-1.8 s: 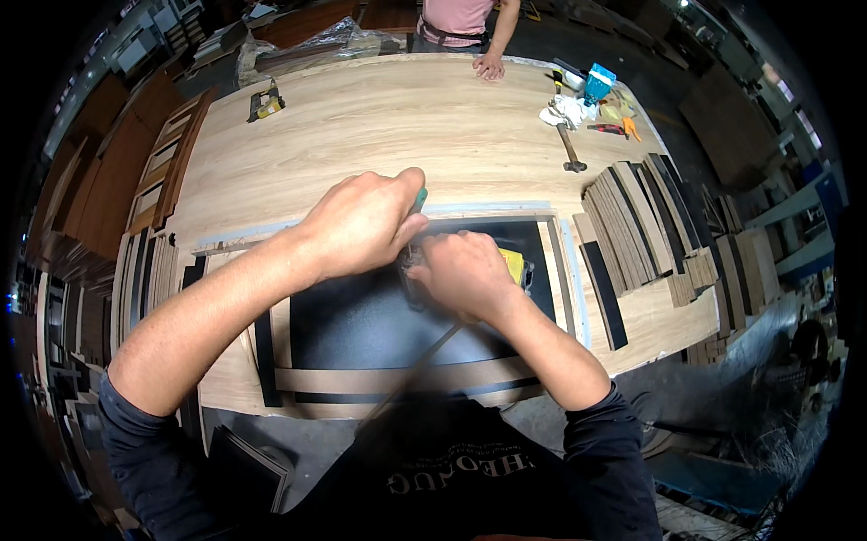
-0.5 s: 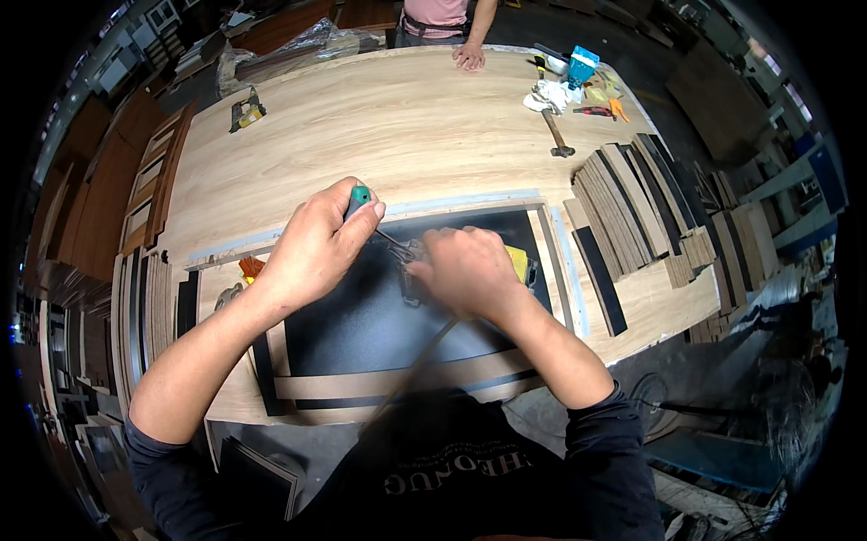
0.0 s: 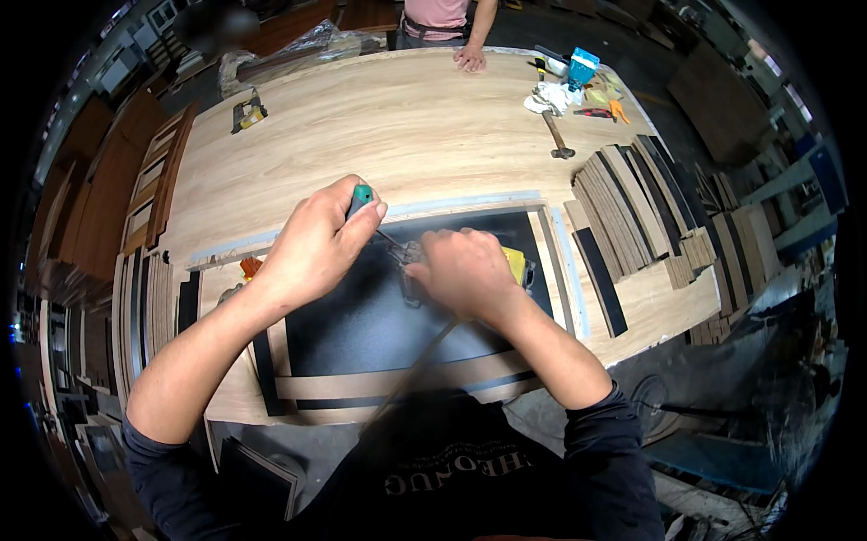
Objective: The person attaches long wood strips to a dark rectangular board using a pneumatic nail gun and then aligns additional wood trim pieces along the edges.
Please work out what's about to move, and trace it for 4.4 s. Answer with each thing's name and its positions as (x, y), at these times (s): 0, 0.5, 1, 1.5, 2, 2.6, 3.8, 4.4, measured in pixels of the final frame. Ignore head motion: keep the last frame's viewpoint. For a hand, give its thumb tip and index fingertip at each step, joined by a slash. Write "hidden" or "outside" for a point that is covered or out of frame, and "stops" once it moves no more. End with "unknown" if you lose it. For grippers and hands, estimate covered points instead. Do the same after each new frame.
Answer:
yellow pneumatic nail gun: (496, 269) (488, 268) (461, 271) (491, 274) (484, 274) stops
green T-handle hex key: (364, 207) (399, 208) (390, 228) (383, 222) (403, 241) (391, 254) (403, 231) (408, 239)
left hand: (381, 205)/(362, 222) (396, 219)/(377, 214) (395, 236)/(366, 229) (396, 239)/(376, 233) (408, 253)/(372, 244) (393, 260)/(365, 245) (413, 205)/(387, 226) (418, 214)/(389, 230)
right hand: (414, 270)/(438, 257) (403, 277)/(425, 264) (387, 285)/(410, 273) (407, 285)/(429, 268) (398, 291)/(423, 275) (403, 298)/(421, 280) (400, 289)/(426, 279) (403, 290)/(427, 277)

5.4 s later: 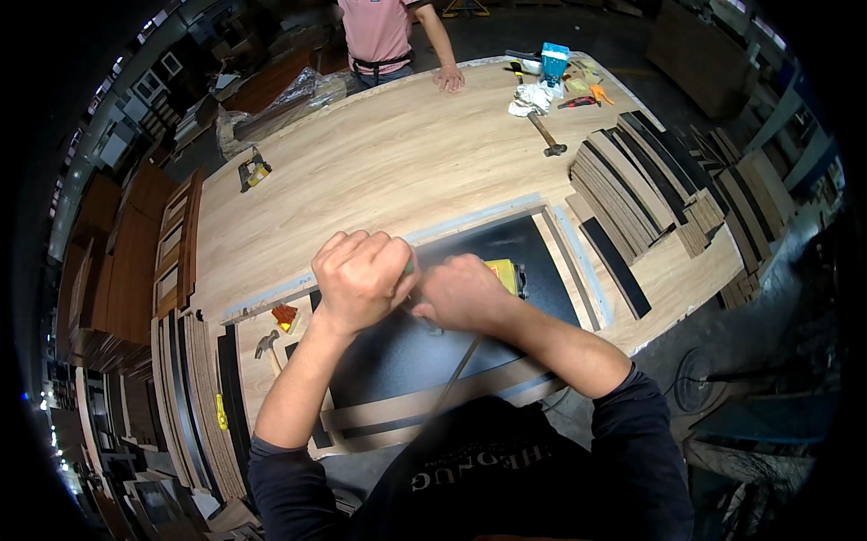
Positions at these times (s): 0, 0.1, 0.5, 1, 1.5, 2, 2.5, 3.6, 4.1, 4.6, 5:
yellow pneumatic nail gun: (490, 280) (492, 279) (490, 278) (497, 277) (499, 277) (488, 281) (468, 278) (482, 297) (496, 316) (568, 310) (533, 287)
green T-handle hex key: (409, 266) (405, 255) (402, 248) (359, 252) (356, 250) (396, 237) (357, 247) (357, 278) (339, 231) (496, 214) (580, 211)
left hand: (406, 252)/(390, 262) (404, 246)/(388, 258) (404, 246)/(382, 254) (382, 241)/(357, 250) (381, 241)/(357, 249) (403, 237)/(377, 234) (384, 229)/(363, 242) (398, 267)/(371, 269) (341, 233)/(346, 218) (534, 169)/(519, 154) (430, 320)/(428, 312)
right hand: (417, 313)/(440, 296) (416, 310)/(439, 294) (416, 307)/(437, 291) (424, 305)/(443, 287) (425, 303)/(442, 285) (416, 307)/(435, 290) (400, 309)/(417, 297) (410, 323)/(429, 308) (433, 357)/(443, 330) (510, 334)/(517, 310) (547, 276)/(546, 259)

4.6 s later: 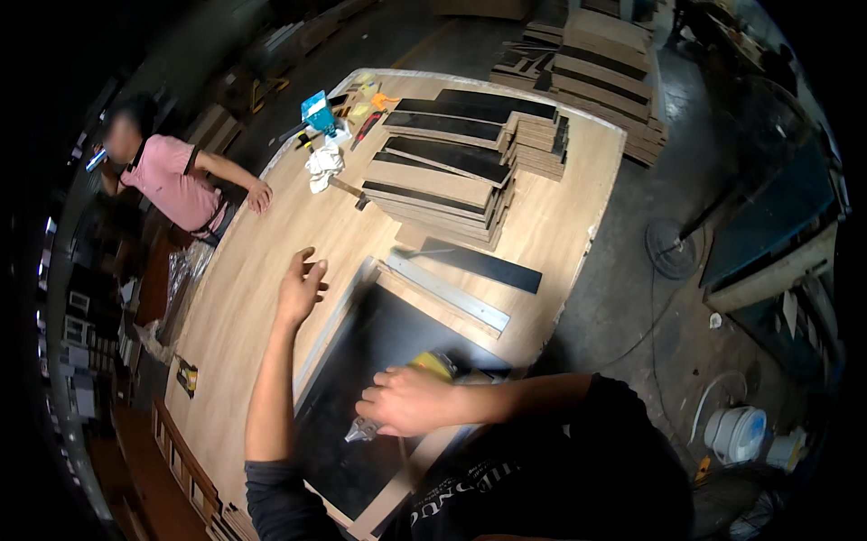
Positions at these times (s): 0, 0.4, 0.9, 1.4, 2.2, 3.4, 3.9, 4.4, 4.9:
yellow pneumatic nail gun: (427, 372) (373, 384) (358, 466) outside outside (332, 536) (342, 536) stops
green T-handle hex key: (338, 315) (416, 240) stops
left hand: (324, 267)/(313, 256) (337, 441)/(334, 434) (411, 460)/(365, 468) outside outside outside outside outside outside
right hand: (383, 430)/(375, 409) (375, 369)/(372, 349) (330, 471)/(333, 448) outside (410, 520)/(402, 514) (346, 527)/(351, 527) (350, 529)/(356, 529) stops

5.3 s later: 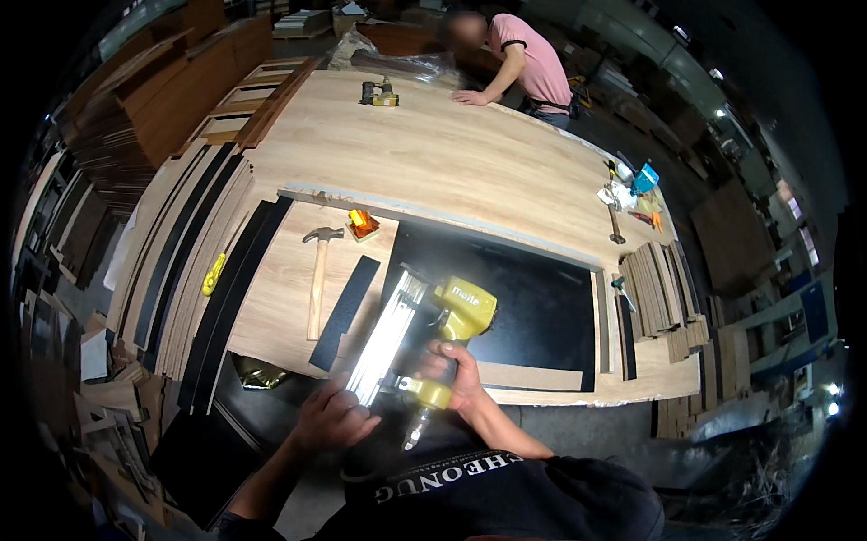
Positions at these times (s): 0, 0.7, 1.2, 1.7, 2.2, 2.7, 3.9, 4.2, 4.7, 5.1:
yellow pneumatic nail gun: (425, 334) (433, 333) (441, 340) (451, 340) (451, 346) (451, 349) (433, 348) (420, 343) (361, 338) (307, 320)
left hand: (368, 421)/(356, 414) (339, 431)/(332, 429) (324, 437)/(321, 438) (327, 436)/(322, 436) (332, 436)/(321, 417) (333, 435)/(318, 419) (327, 435)/(320, 416) (314, 431)/(305, 415) (300, 440)/(298, 432) (343, 470)/(346, 464)
right hand: (443, 347)/(442, 353) (454, 341)/(451, 347) (456, 344)/(455, 351) (467, 353)/(465, 359) (463, 367)/(461, 371) (462, 374)/(459, 373) (456, 352)/(457, 360) (426, 355)/(428, 362) (360, 355)/(361, 341) (277, 370)/(297, 338)

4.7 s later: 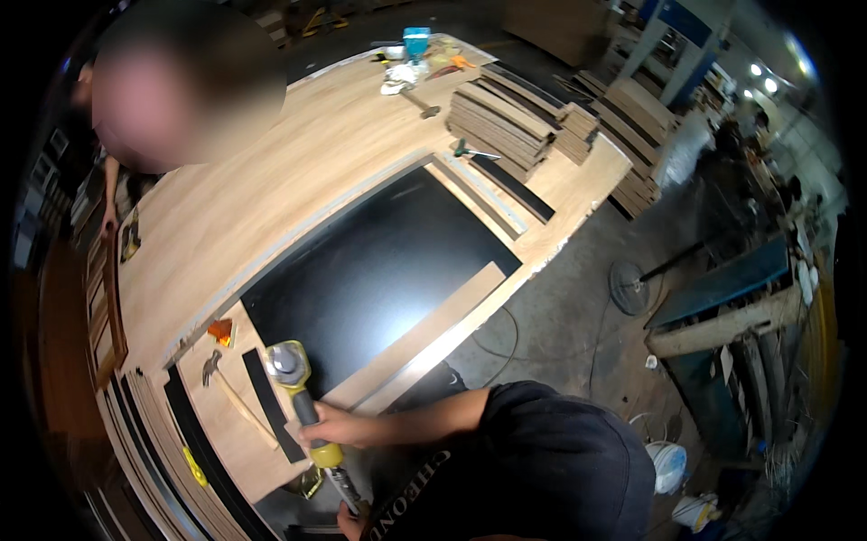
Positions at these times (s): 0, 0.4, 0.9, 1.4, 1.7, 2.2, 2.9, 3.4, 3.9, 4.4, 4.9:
yellow pneumatic nail gun: (305, 406) (251, 444) (248, 479) (276, 448) (263, 451) (314, 433) (352, 410) (381, 335) (383, 305) (376, 312) (370, 316)
left hand: (357, 505)/(351, 500) (397, 503)/(396, 496) (379, 523)/(386, 502) (373, 500)/(365, 491) (352, 516)/(333, 521) (358, 511)/(347, 522) (306, 509)/(302, 501) (224, 338)/(226, 341) (225, 342)/(223, 351) (230, 331)/(225, 342) (219, 333)/(223, 333)
right hand: (297, 438)/(292, 424) (270, 496)/(262, 458) (247, 494)/(254, 483) (265, 431)/(269, 428) (263, 428)/(277, 434) (317, 450)/(325, 446) (372, 380)/(377, 396) (405, 324)/(405, 340) (408, 302)/(406, 318) (403, 306)/(401, 321) (396, 309)/(395, 325)

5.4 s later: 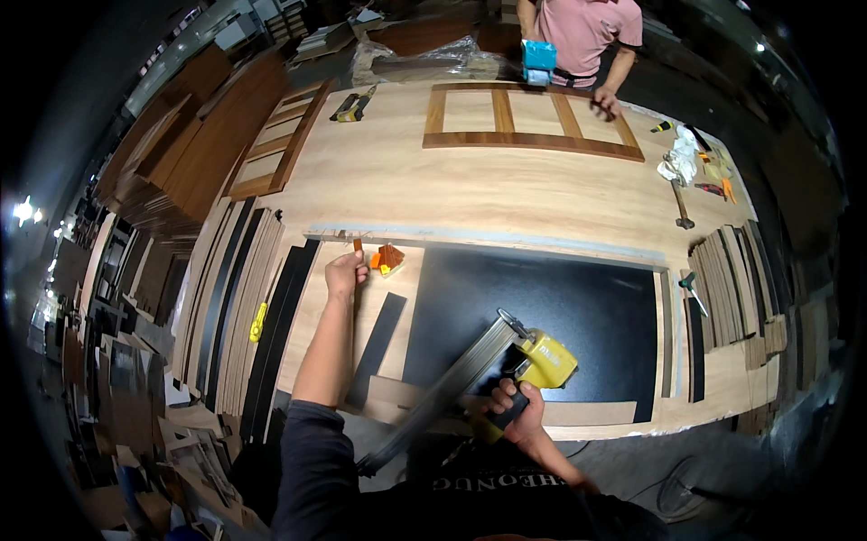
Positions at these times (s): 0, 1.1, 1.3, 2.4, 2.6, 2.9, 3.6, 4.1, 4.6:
yellow pneumatic nail gun: (501, 372) (382, 399) (367, 404) (346, 404) (348, 404) (351, 403) (347, 409) stops
copper-colored nail strip: (358, 248) (347, 372) (336, 371) hidden hidden hidden hidden hidden (338, 374)
left hand: (362, 253)/(363, 255) (342, 384)/(340, 373) (334, 386)/(331, 371) (241, 442)/(275, 413) (240, 437)/(271, 411) (242, 428)/(270, 409) (247, 426)/(275, 407) (254, 433)/(277, 418) (250, 434)/(273, 418)
right hand: (526, 383)/(515, 394) (392, 410)/(385, 417) (374, 410)/(371, 424) (361, 406)/(362, 413) (361, 408)/(360, 415) (363, 411)/(361, 416) (358, 420)/(357, 425) stops

